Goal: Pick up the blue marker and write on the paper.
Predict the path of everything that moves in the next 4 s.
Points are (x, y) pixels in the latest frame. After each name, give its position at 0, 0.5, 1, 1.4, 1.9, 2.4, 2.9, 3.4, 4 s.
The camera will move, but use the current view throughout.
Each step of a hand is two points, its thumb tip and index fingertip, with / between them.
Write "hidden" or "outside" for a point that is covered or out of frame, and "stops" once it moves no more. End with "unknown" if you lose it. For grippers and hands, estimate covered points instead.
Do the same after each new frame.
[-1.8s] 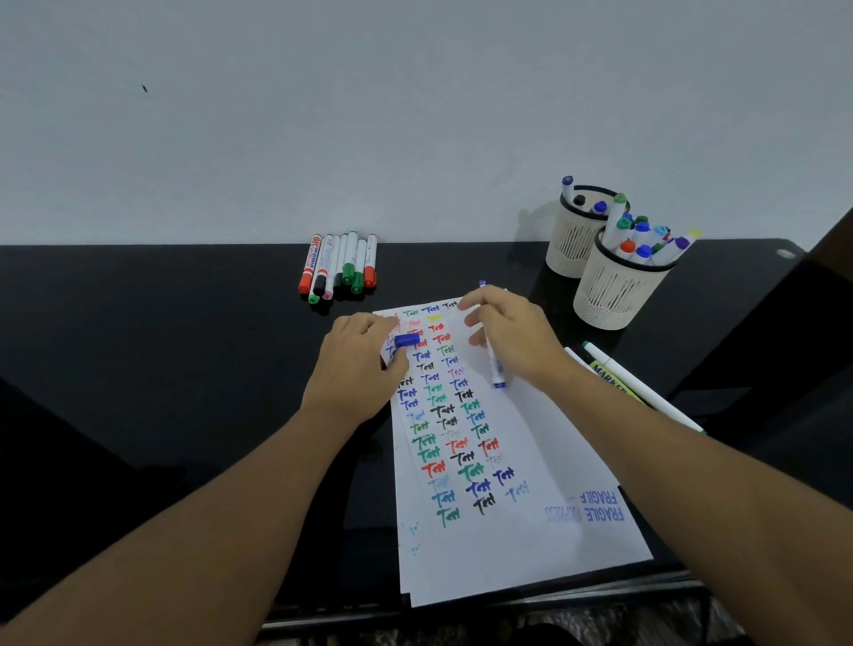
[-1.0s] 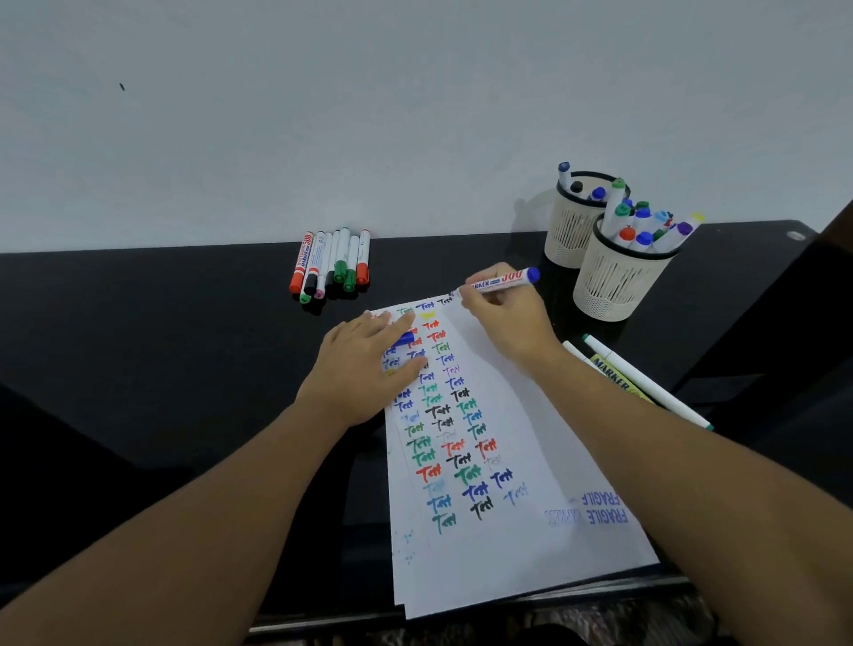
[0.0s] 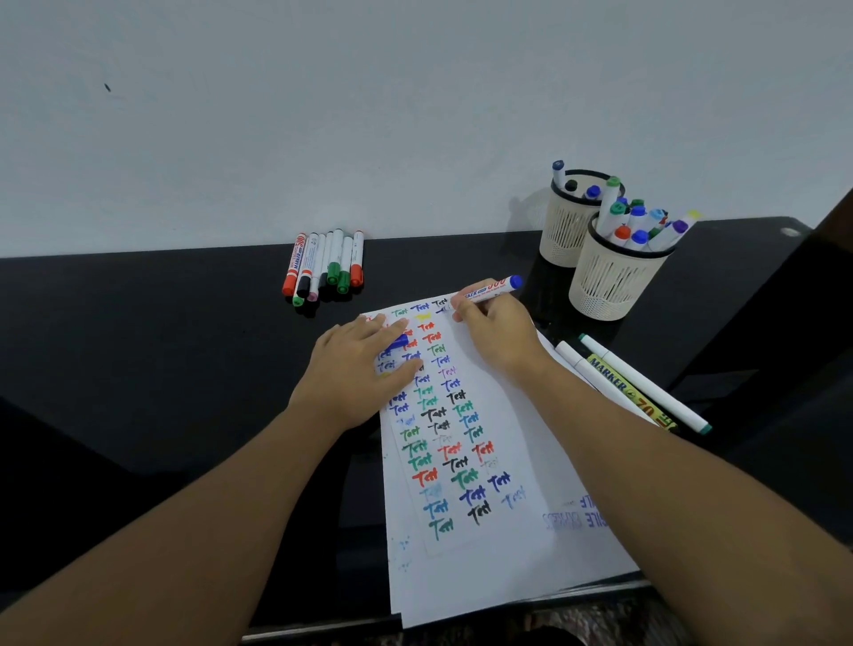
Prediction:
blue marker: (488, 292) (493, 290) (493, 290) (491, 291) (501, 287) (469, 291) (457, 311) (455, 336) (439, 342)
blue marker cap: (397, 342) (397, 342) (397, 343) (396, 343) (396, 343) (394, 337) (386, 328) (390, 331) (405, 331)
left hand: (416, 359)/(402, 315) (418, 360)/(401, 316) (417, 360)/(402, 315) (417, 359)/(402, 314) (418, 358)/(399, 310) (384, 345)/(384, 326) (378, 336)/(379, 319) (380, 336)/(380, 317) (395, 343)/(390, 299)
right hand: (458, 294)/(460, 308) (461, 292)/(464, 317) (461, 293)/(463, 314) (464, 292)/(465, 313) (471, 289)/(471, 304) (462, 311)/(459, 259) (454, 328)/(444, 290) (451, 341)/(441, 324) (422, 341)/(411, 303)

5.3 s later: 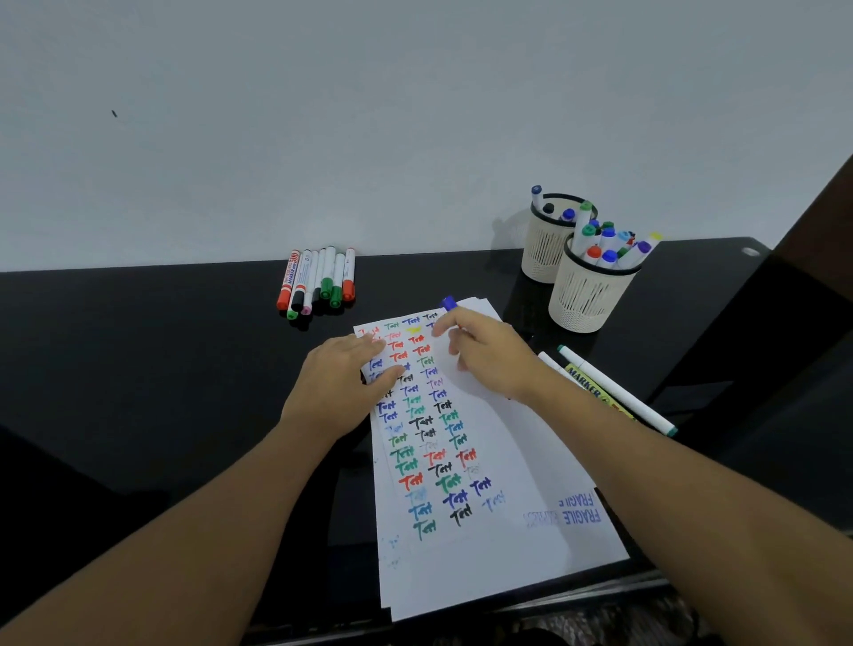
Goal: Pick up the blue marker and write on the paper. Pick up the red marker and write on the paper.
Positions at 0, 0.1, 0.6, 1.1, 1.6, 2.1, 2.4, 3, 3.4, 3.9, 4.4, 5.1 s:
blue marker: (456, 320) (479, 344) (476, 277) (510, 221) (591, 160) (546, 203) stops
blue marker cap: (449, 304) (472, 287) (481, 324) (492, 260) (572, 191) hidden hidden hidden hidden hidden hidden hidden
red marker: (349, 273) (349, 273) (349, 273) (349, 273) (349, 273) (349, 273) (349, 273) (349, 273) (357, 281) (371, 278) (424, 321) (427, 352)
red marker cap: (348, 290) (348, 290) (348, 290) (348, 290) (348, 290) (348, 290) (348, 290) (348, 290) (361, 300) (363, 277) (414, 319) (404, 350)
left hand: (396, 367)/(377, 339) (397, 367)/(378, 339) (398, 368)/(378, 340) (399, 369)/(378, 341) (398, 368)/(378, 339) (400, 371)/(379, 343) (400, 371)/(379, 343) (409, 371)/(382, 343) (408, 371)/(382, 342) (407, 371)/(379, 340) (396, 360)/(370, 320) (387, 358)/(386, 340)
right hand: (463, 330)/(434, 325) (466, 324)/(442, 301) (465, 283)/(471, 316) (494, 228)/(505, 224) (583, 160)/(584, 169) (562, 180)/(586, 164) (533, 171)/(538, 168) (386, 304)/(347, 279) (384, 300)/(359, 289) (370, 280)/(364, 264) (416, 324)/(412, 308) (401, 359)/(419, 343)

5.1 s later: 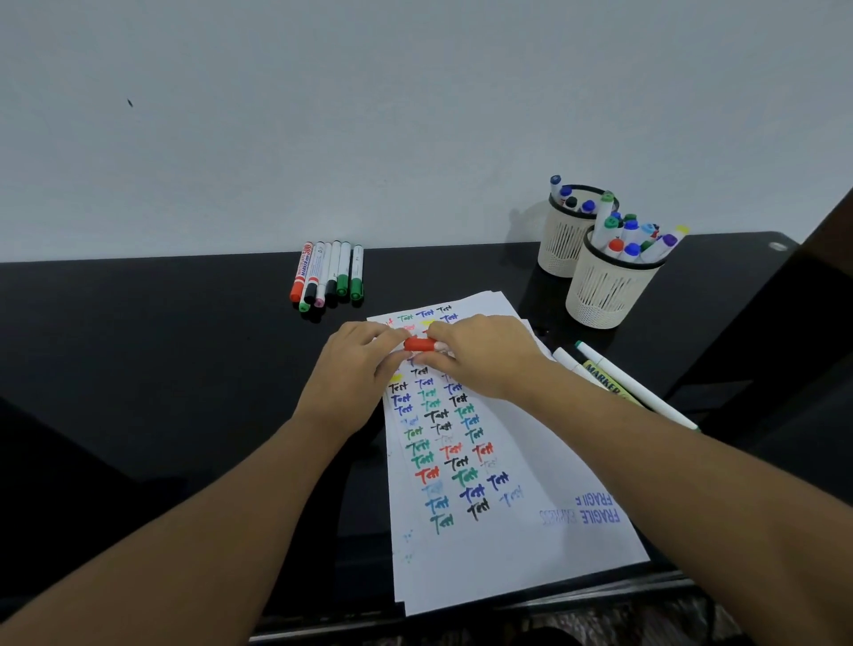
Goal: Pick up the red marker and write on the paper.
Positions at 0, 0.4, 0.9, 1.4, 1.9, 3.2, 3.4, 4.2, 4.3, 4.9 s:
red marker: (441, 346) (493, 335) (504, 301) (494, 309) (492, 311) (487, 312) (497, 309) stops
left hand: (401, 351)/(400, 333) (397, 352)/(388, 323) (398, 352)/(406, 328) (412, 360)/(406, 324) (414, 360)/(404, 321) (426, 366)/(409, 320) stops
right hand: (415, 353)/(433, 337) (490, 310)/(461, 308) (476, 297)/(469, 304) (472, 310)/(469, 329) (471, 313)/(468, 327) (467, 316)/(468, 323) (472, 311)/(474, 330) (474, 312)/(480, 326) stops

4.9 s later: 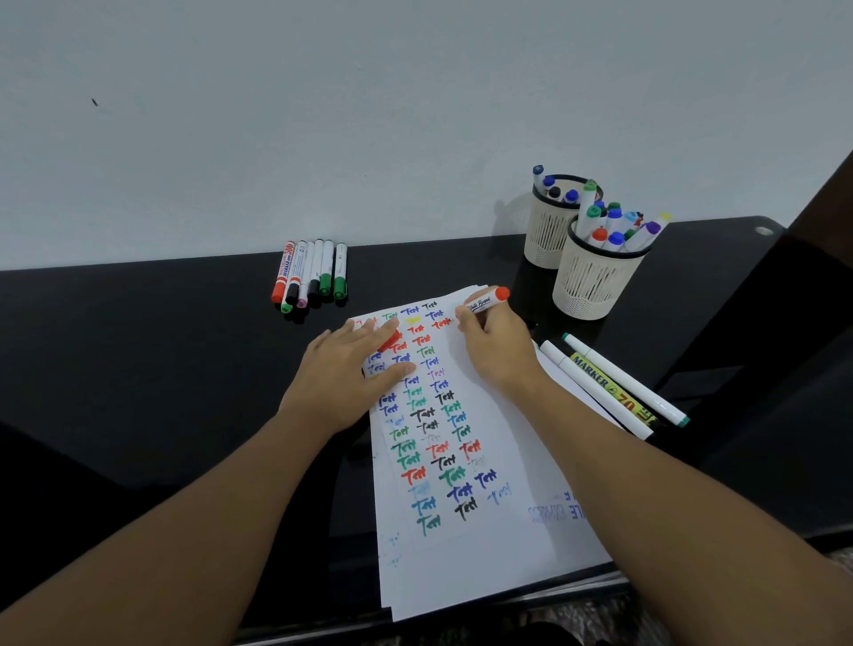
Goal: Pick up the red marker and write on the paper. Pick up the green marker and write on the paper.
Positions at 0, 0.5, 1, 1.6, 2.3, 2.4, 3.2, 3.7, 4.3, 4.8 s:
red marker: (482, 302) (464, 297) (451, 326) (419, 337) (427, 330) (427, 321) (452, 309) (468, 301) (504, 235) (602, 133)
red marker cap: (391, 341) (383, 340) (377, 333) (385, 338) (409, 322) (416, 319) (466, 301) (497, 290) (477, 264) (578, 161)
left hand: (409, 363)/(391, 315) (375, 348)/(377, 332) (369, 342)/(370, 329) (375, 347)/(375, 332) (393, 354)/(366, 317) (397, 357)/(369, 334) (414, 371)/(383, 328) stops
right hand: (461, 305)/(466, 318) (467, 329)/(458, 271) (439, 330)/(436, 315) (413, 340)/(411, 321) (424, 330)/(400, 295) (434, 325)/(406, 290) (448, 321)/(421, 292) (455, 304)/(468, 288) (489, 234)/(499, 226) (601, 122)/(602, 134)

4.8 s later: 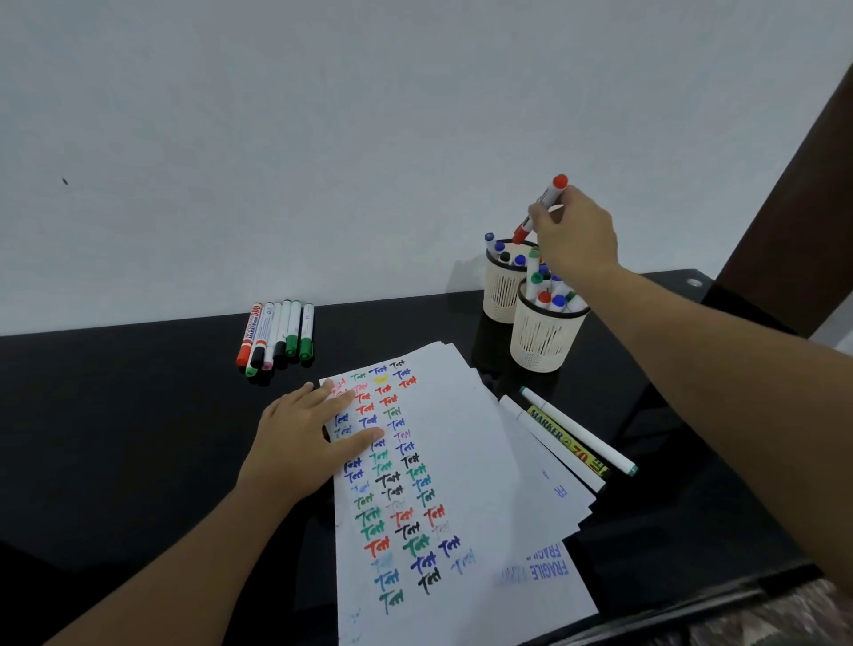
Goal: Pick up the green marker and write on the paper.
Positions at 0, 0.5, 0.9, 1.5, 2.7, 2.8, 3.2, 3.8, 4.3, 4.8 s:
red marker: (541, 208) (506, 241) stops
green marker: (307, 330) (307, 330) (307, 330) (307, 330) (365, 326) (376, 345) (384, 397) (431, 409) (441, 338) (449, 366)
green marker cap: (305, 349) (305, 349) (305, 349) (305, 349) (355, 324) (366, 344) (365, 397) (354, 406) stops
left hand: (376, 431)/(349, 386) (376, 431)/(349, 386) (378, 431)/(348, 385) (375, 424)/(352, 397) (367, 419)/(331, 378) (361, 412)/(326, 367) (352, 411)/(347, 378) (354, 419)/(340, 362) (368, 454)/(367, 398) (369, 454)/(365, 396)
right hand: (537, 201)/(540, 210) (520, 223)/(535, 216) (467, 235)/(472, 245) (350, 364)/(306, 337) (356, 331)/(357, 321) (371, 349)/(371, 341) (362, 399)/(360, 385) (420, 369)/(397, 376) (419, 349)/(415, 366) (421, 377)/(431, 372)

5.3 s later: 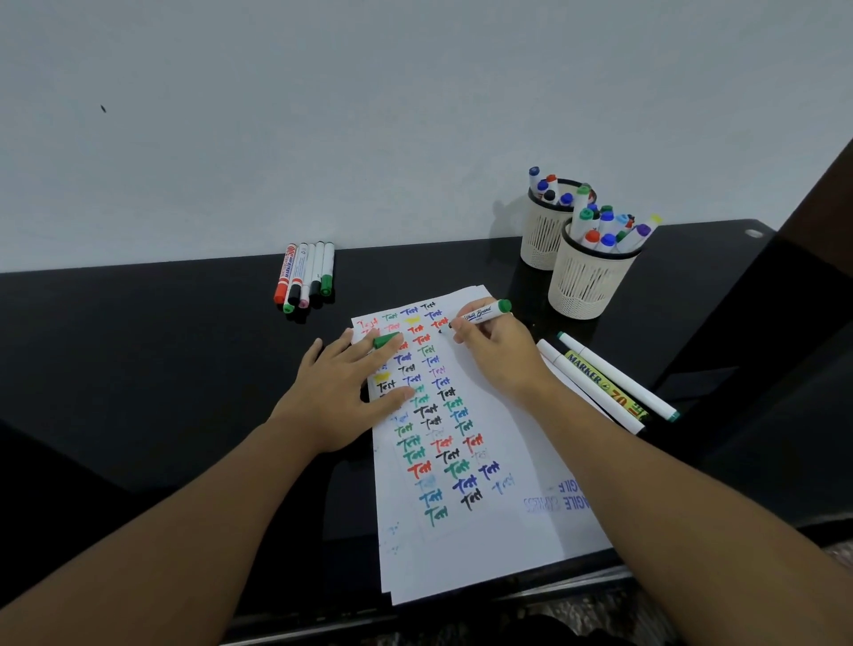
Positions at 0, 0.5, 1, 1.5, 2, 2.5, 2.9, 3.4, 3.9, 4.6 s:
green marker: (480, 314) (482, 313) (485, 313) (486, 313) (484, 314) (493, 309) (468, 314) (442, 319) (434, 337) (441, 334)
green marker cap: (385, 340) (385, 341) (384, 340) (384, 340) (384, 340) (381, 336) (385, 340) (378, 335) (386, 339) (418, 322)
left hand: (406, 389)/(400, 334) (406, 387)/(399, 333) (405, 388)/(397, 333) (406, 389)/(398, 333) (405, 388)/(397, 333) (404, 382)/(391, 322) (385, 348)/(372, 318) (371, 341)/(374, 328) (379, 340)/(382, 328) (416, 363)/(381, 307)
right hand: (456, 316)/(456, 339) (460, 316)/(460, 335) (461, 313)/(461, 333) (464, 313)/(466, 330) (464, 314)/(469, 327) (471, 309)/(473, 323) (476, 337)/(457, 288) (440, 328)/(441, 298) (437, 342)/(424, 327) (429, 332)/(410, 298)

